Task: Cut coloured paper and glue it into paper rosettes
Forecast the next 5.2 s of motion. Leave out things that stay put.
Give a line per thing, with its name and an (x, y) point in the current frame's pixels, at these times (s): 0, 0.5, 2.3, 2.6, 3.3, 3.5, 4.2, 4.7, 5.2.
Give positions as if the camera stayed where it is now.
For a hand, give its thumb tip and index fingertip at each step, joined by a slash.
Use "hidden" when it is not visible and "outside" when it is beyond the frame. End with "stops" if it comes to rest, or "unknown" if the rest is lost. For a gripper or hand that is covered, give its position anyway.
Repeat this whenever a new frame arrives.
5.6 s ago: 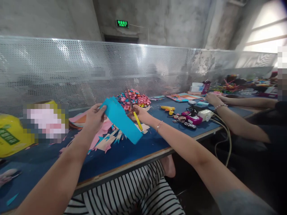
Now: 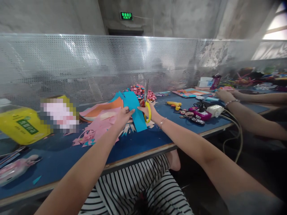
blue paper strip: (135, 111) (134, 108) (137, 109) (138, 109) (106, 97) (97, 94) (101, 93) stops
yellow-handled scissors: (146, 105) (147, 105) (151, 100) (151, 100) (146, 111) (144, 112) stops
right hand: (135, 107)/(141, 104) (136, 107)/(140, 103) (139, 101)/(144, 97) (140, 101)/(143, 97) (137, 115)/(141, 110) (136, 116)/(140, 112) stops

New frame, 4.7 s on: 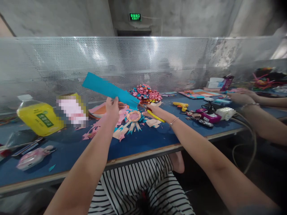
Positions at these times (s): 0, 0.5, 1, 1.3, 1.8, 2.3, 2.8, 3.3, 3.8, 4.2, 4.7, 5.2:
blue paper strip: (111, 91) (111, 90) (111, 91) (111, 90) (111, 90) (111, 89) (114, 92) (111, 91) (115, 89) (117, 92) (122, 94) (126, 97)
left hand: (119, 95)/(116, 97) (119, 95)/(116, 97) (120, 95)/(116, 98) (120, 95)/(116, 98) (120, 94)/(116, 97) (120, 95)/(116, 98) (123, 98)/(118, 101) (123, 97)/(118, 100) (127, 99)/(122, 101) (127, 100)/(122, 102) stops

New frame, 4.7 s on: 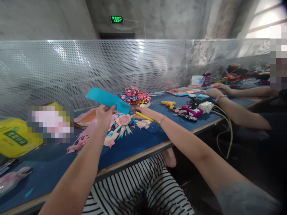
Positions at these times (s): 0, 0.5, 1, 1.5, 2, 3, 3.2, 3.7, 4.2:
blue paper strip: (108, 100) (113, 102) (115, 103) (115, 104) (114, 103) (101, 100) (101, 100) stops
left hand: (116, 106)/(112, 107) (116, 106)/(111, 107) (122, 108)/(112, 109) (122, 108)/(112, 110) (122, 108)/(115, 107) (111, 104)/(105, 106) (112, 104)/(106, 106) stops

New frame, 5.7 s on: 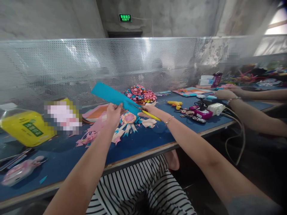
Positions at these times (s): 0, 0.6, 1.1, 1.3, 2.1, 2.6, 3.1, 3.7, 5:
blue paper strip: (117, 99) (116, 99) (118, 99) (120, 100) (124, 103) (122, 102) (122, 102) (125, 104) (127, 106)
yellow-handled scissors: (144, 112) (143, 112) (143, 112) (142, 112) (141, 112) (141, 113) (142, 113) (140, 114) (139, 115)
left hand: (124, 103)/(117, 105) (123, 103)/(118, 105) (127, 103)/(121, 106) (126, 104)/(121, 106) (130, 105)/(126, 105) (121, 102)/(118, 106) (126, 105)/(120, 107) (129, 106)/(125, 105) (126, 105)/(124, 105)

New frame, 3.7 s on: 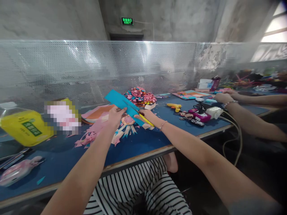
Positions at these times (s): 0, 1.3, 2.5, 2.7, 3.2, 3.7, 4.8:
blue paper strip: (125, 106) (127, 108) (129, 109) (129, 110) (130, 111) (131, 111) (132, 113)
left hand: (129, 107)/(125, 106) (126, 106)/(124, 106) (129, 107)/(127, 107) (130, 108)/(128, 109) (133, 110)/(131, 111) (130, 107)/(129, 109) (130, 107)/(128, 108)

